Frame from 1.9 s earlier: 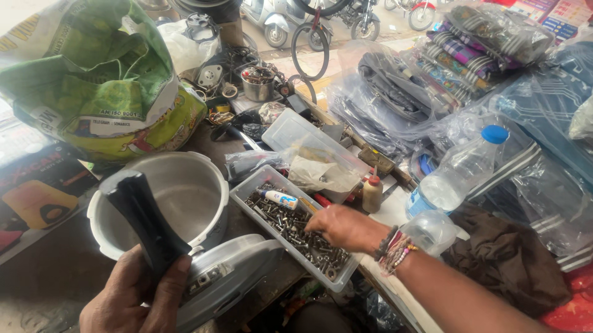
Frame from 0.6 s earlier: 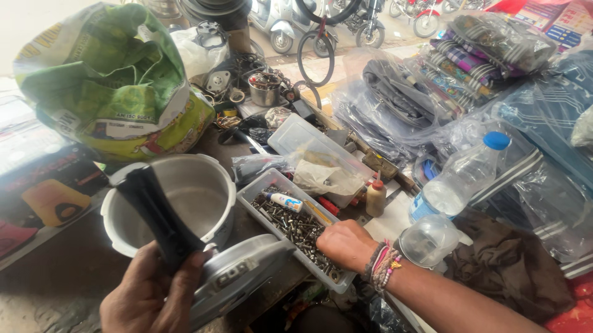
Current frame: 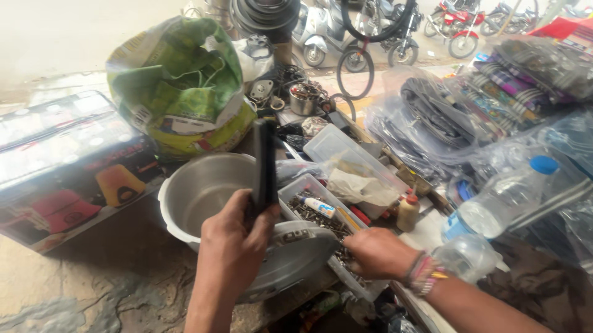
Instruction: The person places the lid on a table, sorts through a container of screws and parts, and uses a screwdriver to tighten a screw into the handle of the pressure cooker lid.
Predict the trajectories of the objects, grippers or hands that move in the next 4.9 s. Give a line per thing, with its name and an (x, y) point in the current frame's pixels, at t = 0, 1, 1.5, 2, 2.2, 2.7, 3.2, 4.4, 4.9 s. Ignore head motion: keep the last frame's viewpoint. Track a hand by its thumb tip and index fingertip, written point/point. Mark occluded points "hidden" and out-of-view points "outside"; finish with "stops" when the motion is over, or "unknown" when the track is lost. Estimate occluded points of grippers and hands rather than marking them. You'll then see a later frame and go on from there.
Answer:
small metal screw: (343, 242) (293, 234) (292, 232) (292, 231) (292, 230) (287, 234) (291, 232) (288, 227) (281, 210)
right hand: (357, 262)/(358, 254) (312, 241)/(299, 229) (293, 243)/(302, 221) (296, 245)/(302, 227) (295, 242)/(293, 230) (292, 245)/(284, 231) (294, 240)/(293, 227) (292, 239)/(286, 228) (291, 220)/(283, 209)

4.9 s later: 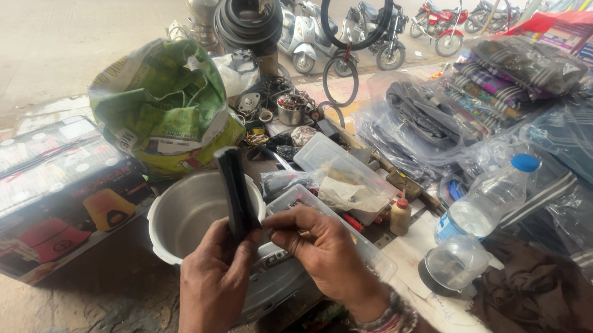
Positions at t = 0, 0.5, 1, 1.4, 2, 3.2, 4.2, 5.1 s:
pressure cooker lid with black handle: (261, 265) (266, 269) (268, 269) (268, 271) (276, 268) (281, 272) stops
small metal screw: (266, 229) (266, 231) (262, 230) (263, 240) (270, 230) hidden (299, 239) hidden
left hand: (257, 230)/(244, 219) (265, 249)/(258, 221) (266, 248)/(256, 221) (265, 250)/(245, 216) (273, 250)/(234, 195) (270, 270)/(254, 195) (278, 266)/(276, 230) (277, 269)/(276, 235)
right hand: (276, 239)/(267, 229) (268, 234)/(268, 225) (277, 243)/(259, 231) (280, 252)/(264, 235) (276, 236)/(267, 229) (296, 259)/(284, 242) (300, 251)/(300, 223) (301, 261)/(282, 250)

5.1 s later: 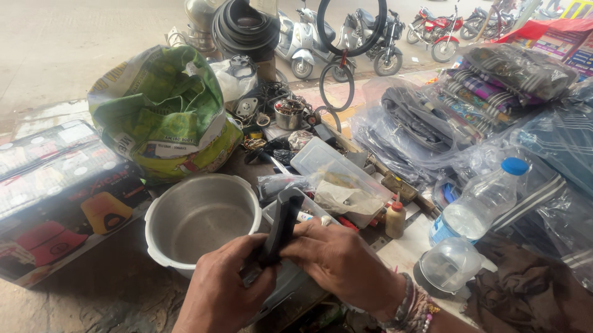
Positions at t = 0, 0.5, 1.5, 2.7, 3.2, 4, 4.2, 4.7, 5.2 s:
left hand: (272, 270)/(271, 236) (275, 272)/(275, 237) (271, 273)/(269, 223) (271, 274)/(274, 229) (269, 275)/(274, 230) (277, 274)/(277, 229) (279, 273)/(276, 229) (276, 279)/(272, 241) (268, 275)/(260, 243)
right hand: (296, 263)/(277, 251) (298, 258)/(281, 247) (299, 269)/(284, 248) (295, 264)/(286, 247) (294, 268)/(276, 249) (286, 264)/(276, 236) (284, 259)/(277, 222) (279, 250)/(268, 228) (368, 234)/(367, 226)

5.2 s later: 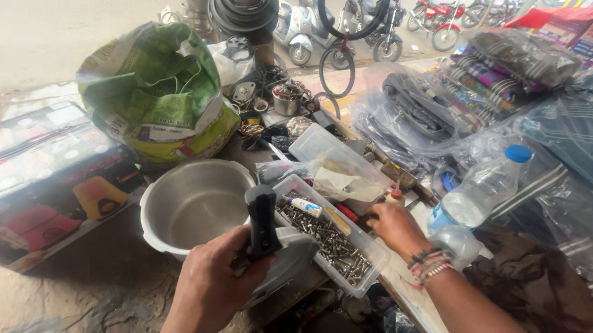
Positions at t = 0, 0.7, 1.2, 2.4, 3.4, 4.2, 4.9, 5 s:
pressure cooker lid with black handle: (276, 257) (284, 252) (284, 256) (292, 256) (284, 257) stops
orange-handled screwdriver: hidden hidden hidden (393, 204) (395, 125) (341, 159) (336, 130) (330, 132)
small oil bottle with red cap: (395, 200) (386, 202) (421, 184) (427, 181) hidden hidden hidden hidden
left hand: (270, 262)/(262, 229) (280, 263)/(278, 224) (281, 261)/(277, 225) (287, 264)/(284, 223) (278, 260)/(274, 226) (280, 262)/(275, 231) stops
right hand: (369, 222)/(368, 214) (386, 206)/(408, 184) (410, 181)/(432, 161) (402, 218)/(415, 207) (383, 126)/outside (344, 164)/(368, 58) (285, 163)/(306, 25) (275, 175)/(294, 25)

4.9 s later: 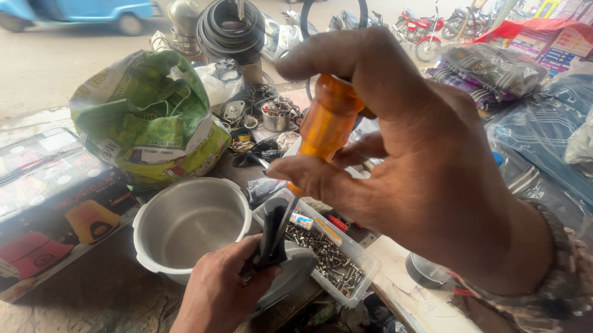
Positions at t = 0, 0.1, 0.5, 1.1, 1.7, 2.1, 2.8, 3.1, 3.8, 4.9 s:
orange-handled screwdriver: (317, 148) (312, 150) (307, 157) (308, 146) (307, 137) (305, 137) (306, 142) (306, 142) (300, 143) (286, 147)
right hand: (275, 177)/(288, 67) (267, 187)/(279, 68) (294, 179)/(273, 87) (295, 163)/(276, 72) (296, 150)/(282, 56) (298, 154)/(276, 62) (290, 151)/(277, 68) (297, 154)/(285, 77) (275, 155)/(269, 63) (267, 165)/(253, 63)

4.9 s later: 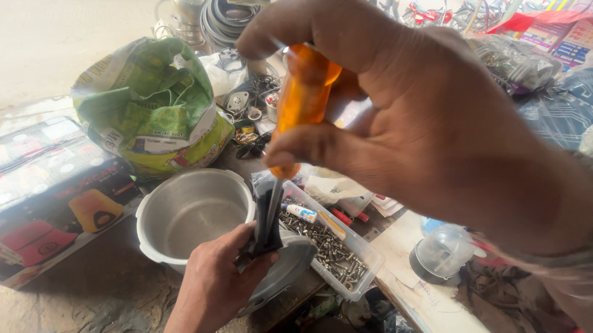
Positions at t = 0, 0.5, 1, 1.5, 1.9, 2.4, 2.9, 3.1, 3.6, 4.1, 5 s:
left hand: (272, 259)/(267, 234) (274, 263)/(267, 235) (267, 262)/(262, 235) (268, 262)/(262, 236) (269, 262)/(261, 235) (270, 264)/(260, 239) (268, 265)/(260, 239) (268, 263)/(260, 239) (266, 266)/(261, 237) (265, 268)/(257, 236) (267, 264)/(254, 243)
right hand: (272, 150)/(258, 42) (256, 156)/(229, 49) (275, 165)/(236, 58) (264, 147)/(235, 46) (287, 133)/(250, 31) (273, 150)/(253, 47) (283, 128)/(264, 39) (276, 140)/(247, 38) (277, 155)/(255, 53) (255, 151)/(229, 51) (266, 143)/(224, 45)

